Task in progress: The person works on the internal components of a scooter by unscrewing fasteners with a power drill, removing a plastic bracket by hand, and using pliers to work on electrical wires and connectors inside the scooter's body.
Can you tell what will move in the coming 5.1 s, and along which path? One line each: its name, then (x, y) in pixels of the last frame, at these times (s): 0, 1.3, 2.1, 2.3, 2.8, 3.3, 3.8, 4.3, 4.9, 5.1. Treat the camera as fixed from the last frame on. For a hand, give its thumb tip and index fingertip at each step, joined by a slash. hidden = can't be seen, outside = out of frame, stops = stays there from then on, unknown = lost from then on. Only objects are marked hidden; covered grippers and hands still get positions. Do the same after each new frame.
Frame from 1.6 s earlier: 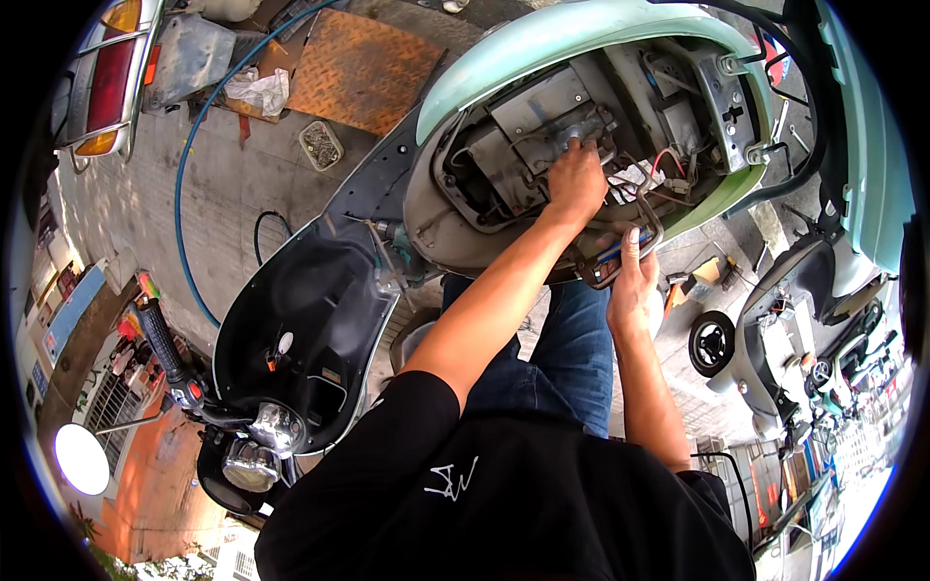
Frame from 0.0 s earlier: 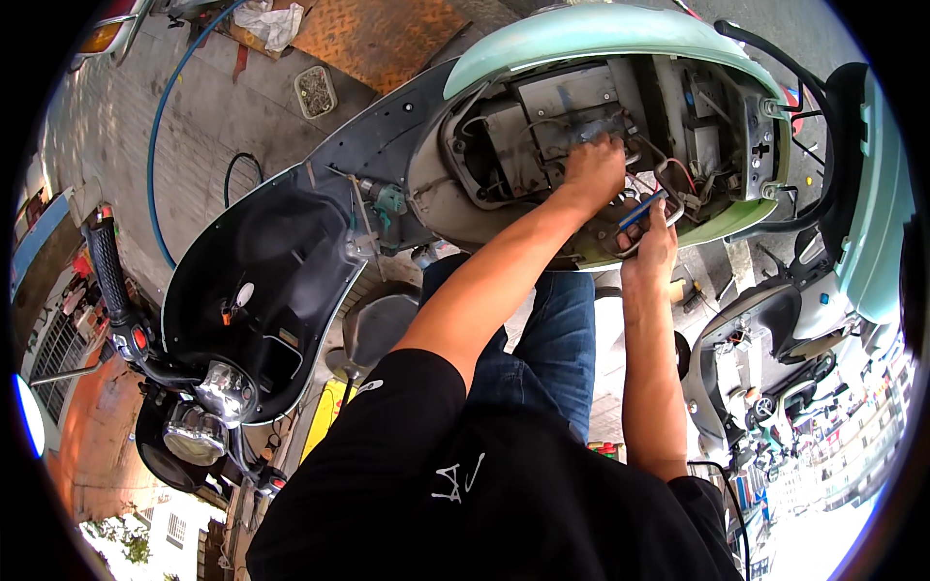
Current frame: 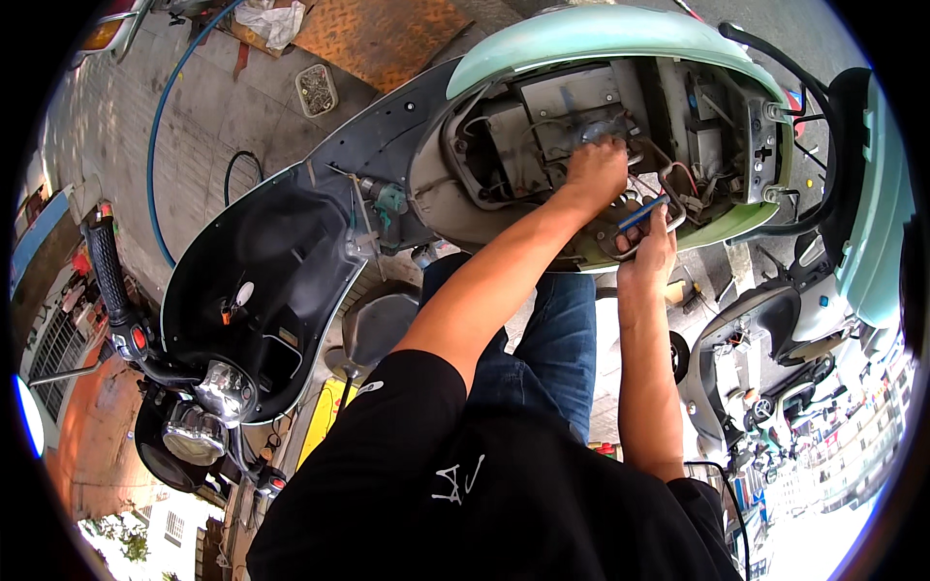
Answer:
metal battery lifting clamp with blue grip: (644, 214) (628, 167) (615, 199) (618, 195) (609, 196) (608, 191) (603, 190) (601, 187) (604, 193) (608, 198)
metal battery lifting clamp with blue grip: hidden (494, 154) (458, 168) (464, 172) (473, 171) (477, 175) (476, 182) (479, 186) (476, 179) (473, 180)
left hand: (611, 161)/(611, 150) (507, 155)/(506, 156) (463, 174)/(467, 163) (470, 178)/(473, 164) (479, 182)/(480, 166) (485, 189)/(486, 174) (488, 196)/(486, 182) (485, 203)/(484, 189) (481, 193)/(477, 193) (479, 194)/(479, 196)
right hand: (662, 203)/(651, 202) (636, 155)/(627, 161) (631, 189)/(625, 190) (634, 185)/(628, 188) (623, 189)/(620, 189) (624, 177)/(612, 183) (623, 172)/(608, 176) (617, 168)/(606, 172) (617, 172)/(610, 177) (621, 175)/(614, 179)

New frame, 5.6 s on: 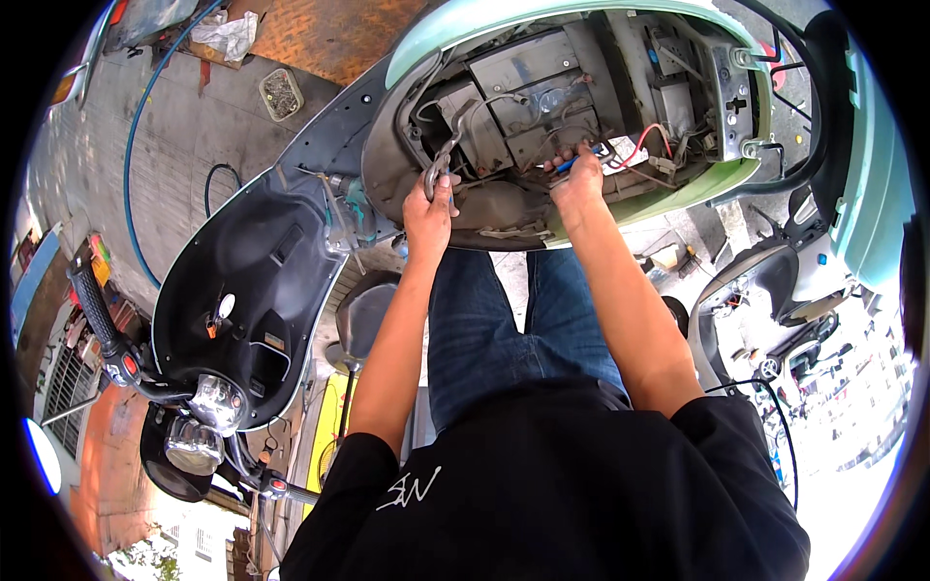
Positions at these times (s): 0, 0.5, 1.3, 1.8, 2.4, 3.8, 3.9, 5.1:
metal battery lifting clamp with blue grip: (573, 161) (585, 155) (592, 153) (568, 163) (572, 164) (582, 181) (588, 182) (497, 206)
metal battery lifting clamp with blue grip: (442, 160) (570, 124) (578, 118) (558, 119) (560, 128) (563, 134) (568, 136) (369, 222)
grey scooter battery pack: (549, 116) (549, 116) (549, 116) (549, 116) (549, 116) (548, 110) (556, 109) (442, 174)
left hand: (448, 175)/(449, 169) (558, 147)/(560, 120) (570, 134)/(565, 107) (546, 139)/(549, 105) (551, 144)/(542, 126) (565, 155)/(551, 127) (564, 156)/(548, 127) (410, 246)/(402, 230)
right hand: (582, 140)/(574, 147) (575, 142)/(560, 137) (576, 139)/(555, 130) (576, 142)/(562, 138) (581, 140)/(565, 138) (581, 159)/(574, 164) (581, 161)/(574, 169) (457, 246)/(460, 229)

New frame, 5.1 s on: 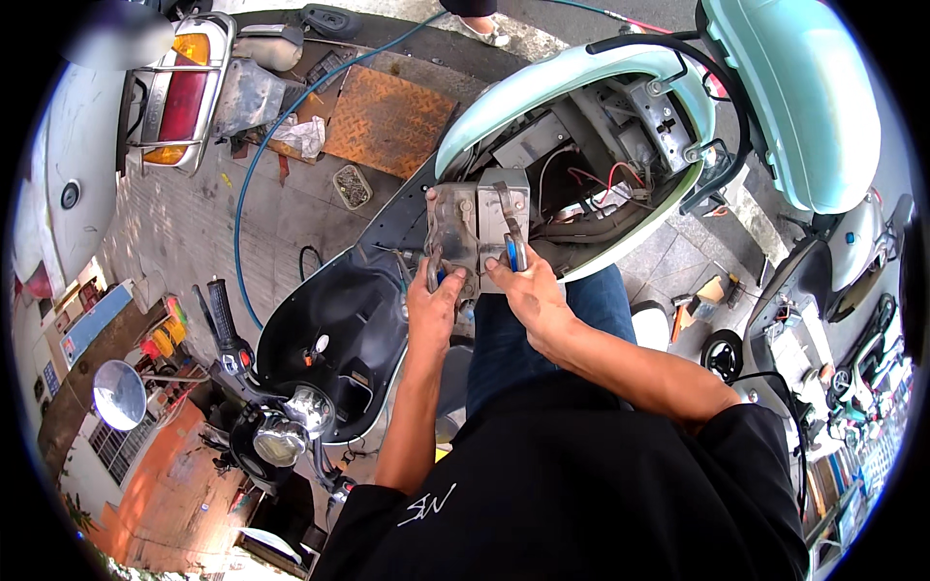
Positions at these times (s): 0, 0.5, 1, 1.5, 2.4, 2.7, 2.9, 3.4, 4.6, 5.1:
metal battery lifting clamp with blue grip: (511, 240) (576, 329) (698, 382) (758, 382) (805, 242) (797, 215) (796, 206) (790, 203) (711, 273) (617, 238)
metal battery lifting clamp with blue grip: (436, 259) (470, 346) (661, 369) (746, 350) (798, 219) (789, 196) (782, 188) (775, 193) (633, 356) (594, 380)
grey scooter battery pack: (477, 225) (535, 314) (670, 368) (747, 365) (798, 228) (791, 204) (787, 195) (781, 196) stops
left hand: (462, 270)/(458, 265) (495, 369)/(488, 357) (655, 394)/(647, 383) (741, 366)/(735, 364) (797, 234)/(795, 231) (789, 207)/(787, 205) (782, 197)/(781, 195) (777, 205)/(771, 197) (649, 367)/(641, 358) (613, 384)/(595, 377)
right hand: (489, 265)/(492, 259) (547, 367)/(548, 333) (681, 401)/(670, 387) (749, 382)/(746, 387) (803, 243)/(797, 243) (795, 215)/(790, 215) (793, 204)/(792, 207) (788, 204)/(785, 206) (717, 261)/(709, 267) (622, 226)/(607, 235)

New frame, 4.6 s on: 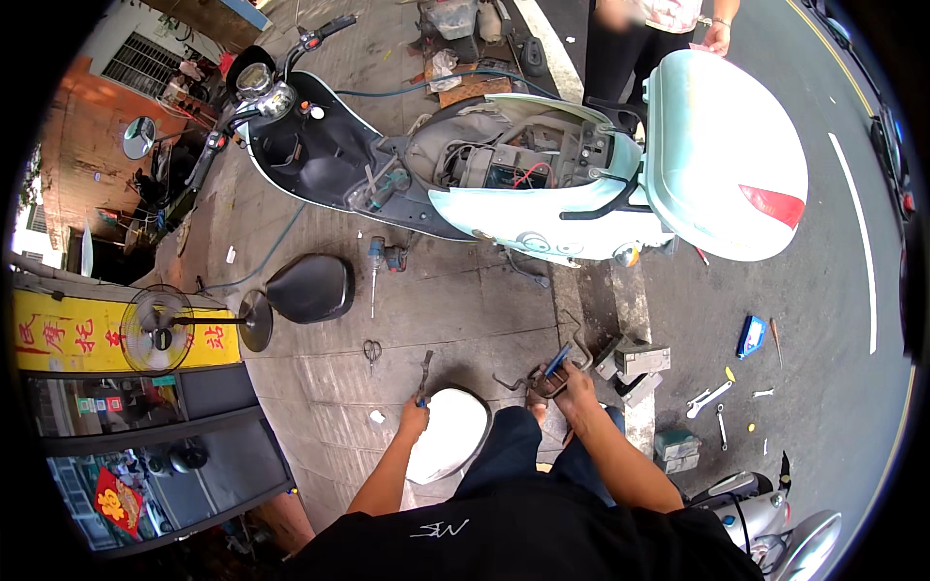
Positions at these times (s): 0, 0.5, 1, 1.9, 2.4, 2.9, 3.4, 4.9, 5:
metal battery lifting clamp with blue grip: (554, 366) (503, 189) (518, 180) (499, 169) (473, 168) (495, 161) (494, 158) (506, 158) (512, 158)
metal battery lifting clamp with blue grip: (424, 385) (378, 334) (389, 138) (382, 180) hidden hidden hidden hidden hidden
left hand: (425, 409)/(428, 397) (386, 355)/(383, 341) (387, 145)/(397, 137) (389, 173)/(394, 176) (420, 184)/(425, 189) (399, 159)/(404, 160) (479, 162)/(478, 163) (472, 163)/(473, 160) (473, 159)/(476, 155)
right hand: (569, 359)/(557, 360) (511, 181)/(497, 178) (529, 169)/(523, 169) (488, 165)/(503, 177) (463, 178)/(473, 180) (477, 161)/(483, 177) (479, 163)/(484, 175) (495, 161)/(492, 173) (499, 161)/(496, 173)

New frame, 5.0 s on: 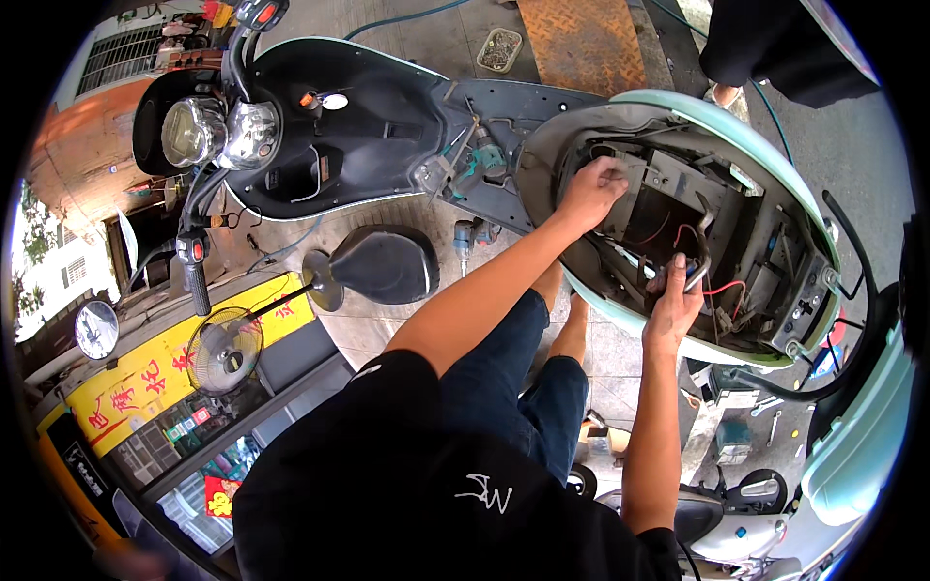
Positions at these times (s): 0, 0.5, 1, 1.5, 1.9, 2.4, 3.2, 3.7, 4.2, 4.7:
metal battery lifting clamp with blue grip: (699, 250) (520, 235) (492, 165) (479, 136) stops
teal cordless drill with yellow bit: (488, 157) (476, 158) (482, 163) (426, 179) (479, 206) (681, 213) (670, 210) (661, 189) (662, 206) (682, 201)
left hand: (622, 187)/(624, 173) (489, 162)/(460, 156) (495, 163)/(482, 161) (419, 174)/(427, 168) (440, 191)/(477, 185) (624, 207)/(617, 174) (622, 220)/(621, 188) (620, 219)/(612, 187) (624, 225)/(623, 198) (628, 219)/(628, 196)
right hand: (681, 254)/(671, 269) (496, 241)/(515, 218) (478, 156)/(491, 156) (440, 164)/(460, 151) (476, 239)/(501, 170) (655, 231)/(667, 232) (652, 228)/(667, 223) (649, 219)/(673, 188) (650, 237)/(671, 207) (663, 226)/(685, 216)

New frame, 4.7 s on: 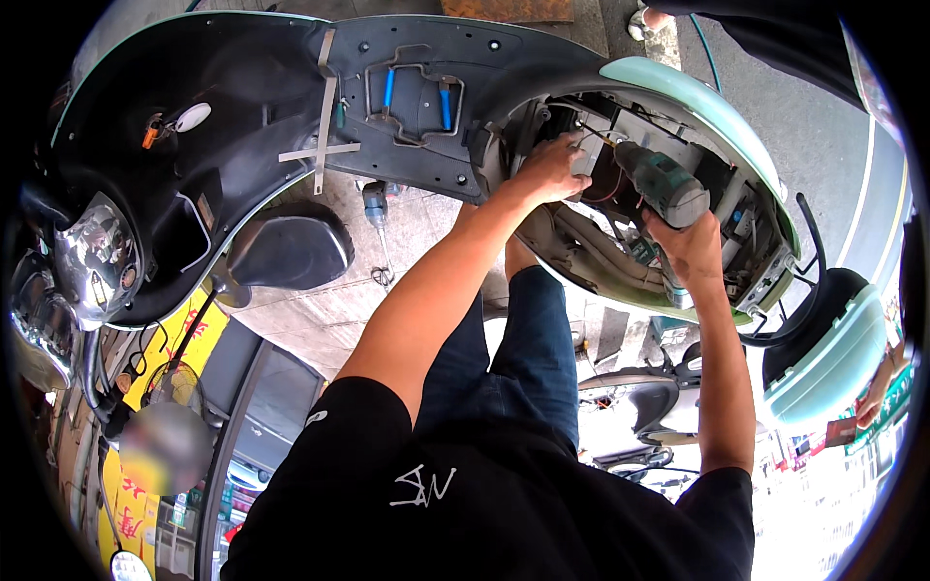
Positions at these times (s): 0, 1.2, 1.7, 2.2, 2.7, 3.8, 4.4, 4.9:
metal battery lifting clamp with blue grip: (388, 89) (388, 89) (388, 89) (388, 89) (382, 82) (316, 223) (291, 246) (290, 352)
metal battery lifting clamp with blue grip: (443, 105) (443, 105) (443, 105) (443, 105) (443, 105) (426, 92) (385, 102) (509, 245)
teal cordless drill with yellow bit: (664, 186) (707, 262) (485, 290) (421, 140) (444, 157) (457, 147) (457, 147) hidden
left hand: (588, 183)/(581, 153) (559, 149)/(566, 141) (370, 158)/(373, 151) (371, 117)/(373, 115) (387, 94)/(359, 82) (320, 236)/(314, 239) (286, 249)/(285, 231) (259, 339)/(258, 298)
right hand: (648, 216)/(664, 199) (673, 279)/(680, 247) (494, 331)/(489, 272) (439, 173)/(457, 127) (463, 181)/(475, 144) (433, 98)/(455, 89) (373, 106)/(390, 111) (478, 267)/(482, 230)

